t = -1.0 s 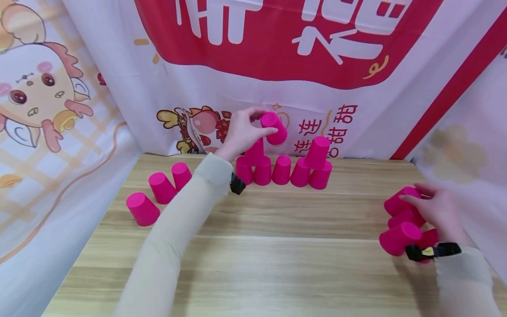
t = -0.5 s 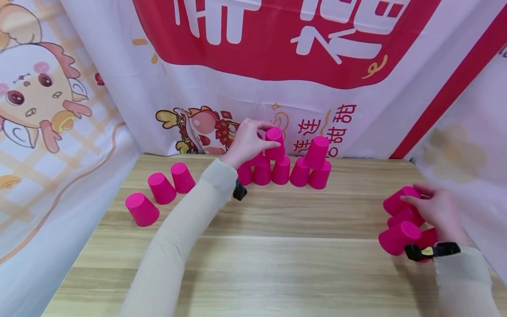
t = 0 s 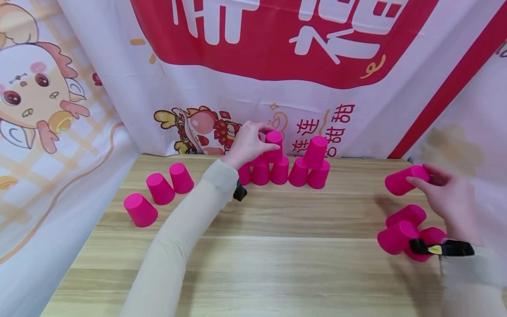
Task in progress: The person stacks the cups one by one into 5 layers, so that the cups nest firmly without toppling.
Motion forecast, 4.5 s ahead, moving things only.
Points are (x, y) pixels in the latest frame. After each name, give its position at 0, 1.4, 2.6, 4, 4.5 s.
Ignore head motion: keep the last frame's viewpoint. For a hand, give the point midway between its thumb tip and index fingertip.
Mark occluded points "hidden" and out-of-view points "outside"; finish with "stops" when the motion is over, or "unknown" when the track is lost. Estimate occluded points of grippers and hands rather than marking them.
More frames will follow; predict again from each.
pink plastic cup: hidden (349, 133) (300, 139) (294, 149) (294, 150)
left hand: (272, 137) (261, 133) (176, 172) (136, 198) (136, 199)

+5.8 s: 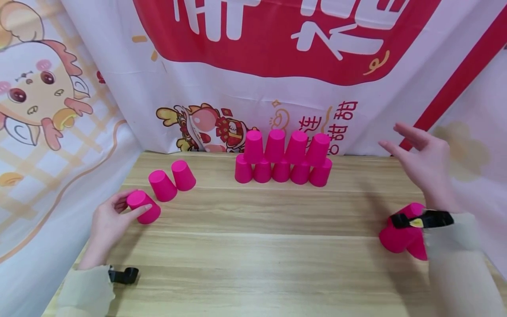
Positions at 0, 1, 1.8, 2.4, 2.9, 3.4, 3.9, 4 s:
pink plastic cup: (143, 206) (141, 191) (164, 179) (207, 159) (240, 138) (257, 117) (267, 119) (267, 119)
left hand: (139, 197) (135, 182) (166, 169) (204, 151) (239, 128) (256, 105) (266, 107) (266, 107)
right hand: (386, 131) (406, 197) (407, 222) (393, 222) stops

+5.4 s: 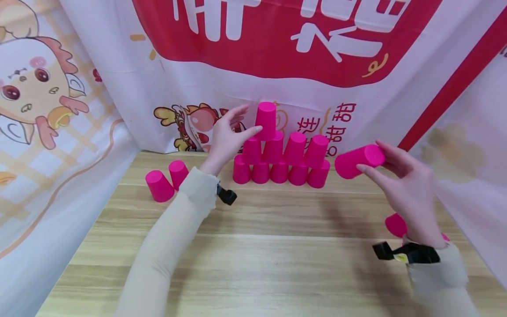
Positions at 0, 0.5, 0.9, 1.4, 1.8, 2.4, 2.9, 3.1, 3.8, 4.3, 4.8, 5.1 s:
pink plastic cup: (359, 161) (345, 139) (328, 131) (313, 123) stops
left hand: (250, 116) (219, 148) (185, 166) (145, 169) (144, 174) (147, 176) (151, 177) (153, 177) (152, 176) (151, 176) (141, 171) (137, 167)
right hand: (366, 152) (351, 128) (329, 120) (313, 108) (310, 107) (313, 109) (332, 115) (345, 119) (391, 150) (407, 176) (410, 196) (410, 202)

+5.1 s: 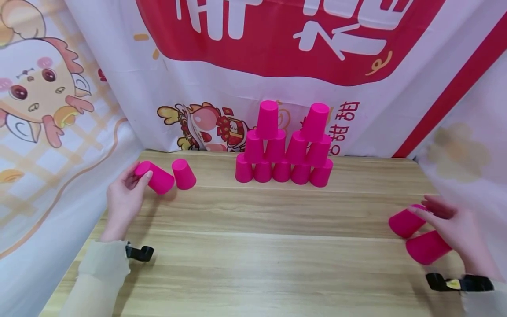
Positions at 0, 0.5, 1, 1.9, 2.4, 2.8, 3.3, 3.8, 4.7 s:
pink plastic cup: (154, 177) (167, 163) (206, 141) (271, 88) (289, 87) (291, 106) (290, 112) (290, 116) (292, 119)
left hand: (141, 166) (154, 154) (193, 135) (259, 81) (281, 77) (287, 96) (286, 101) (289, 105) (292, 108)

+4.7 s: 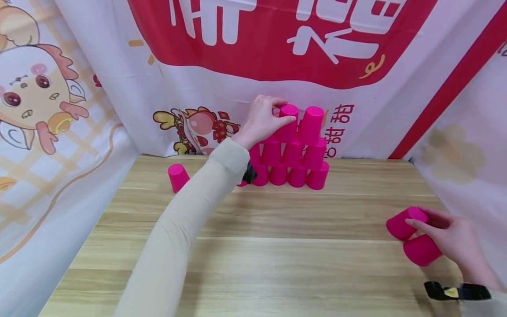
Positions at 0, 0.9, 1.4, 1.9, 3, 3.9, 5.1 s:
pink plastic cup: (406, 223) (416, 200) (403, 171) (377, 156) (327, 84) (306, 90) (305, 91)
pink plastic cup: (178, 177) (178, 177) (178, 177) (178, 177) (178, 177) (166, 182) (161, 173)
left hand: (287, 111) (265, 107) (244, 118) (209, 152) (172, 166) (176, 173) (178, 163)
right hand: (410, 212) (422, 191) (417, 163) (390, 148) (335, 67) (306, 70) (309, 78)

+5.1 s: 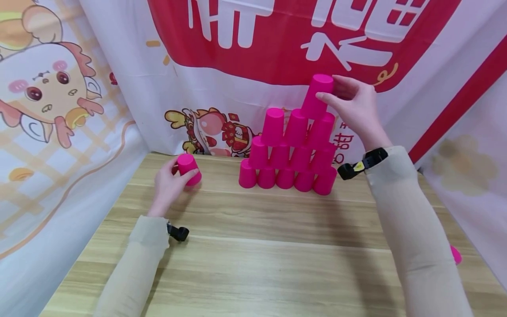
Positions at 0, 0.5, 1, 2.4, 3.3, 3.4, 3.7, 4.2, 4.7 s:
pink plastic cup: (189, 169) (201, 157) (216, 152) (256, 118) (283, 93) (285, 93) (287, 95) stops
left hand: (188, 162) (197, 149) (212, 144) (253, 109) (279, 85) (281, 85) (283, 86) stops
right hand: (322, 83) (338, 95) (357, 114) (386, 192) (425, 212) (434, 216) (444, 227) (435, 243) (431, 250)

